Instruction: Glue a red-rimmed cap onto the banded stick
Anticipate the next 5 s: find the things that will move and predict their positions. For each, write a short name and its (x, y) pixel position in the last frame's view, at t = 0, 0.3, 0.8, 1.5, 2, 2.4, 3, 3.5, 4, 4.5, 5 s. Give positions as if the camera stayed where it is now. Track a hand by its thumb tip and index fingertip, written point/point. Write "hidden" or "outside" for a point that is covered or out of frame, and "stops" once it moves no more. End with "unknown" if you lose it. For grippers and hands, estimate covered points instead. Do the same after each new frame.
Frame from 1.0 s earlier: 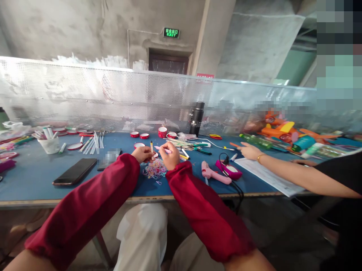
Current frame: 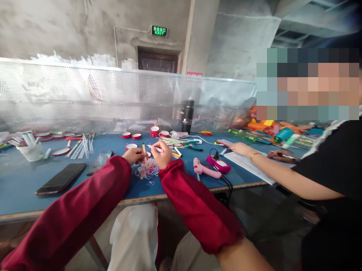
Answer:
pink marker pen: (156, 148) (155, 149) (155, 150) (154, 150) (155, 149) (154, 149) (157, 139) (159, 142) (162, 145) (161, 144) (159, 146)
right hand: (153, 147)/(154, 149) (153, 147)/(154, 149) (152, 148)/(152, 150) (151, 149)/(152, 151) (152, 147)/(153, 150) (152, 148)/(153, 151) (153, 137)/(151, 138) (157, 138)/(153, 138) (158, 142)/(156, 144) (157, 142)/(157, 144) (156, 145)/(157, 147)

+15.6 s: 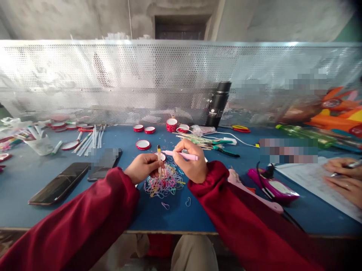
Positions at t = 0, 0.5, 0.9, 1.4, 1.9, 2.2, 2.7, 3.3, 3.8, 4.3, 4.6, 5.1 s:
right hand: (174, 153)/(176, 156) (173, 154)/(174, 157) (173, 154)/(175, 157) (173, 155)/(175, 158) (172, 155)/(174, 157) (174, 154)/(176, 157) (175, 153)/(176, 156) (173, 149)/(170, 149) (175, 151)/(176, 153) (169, 156)/(172, 158) stops

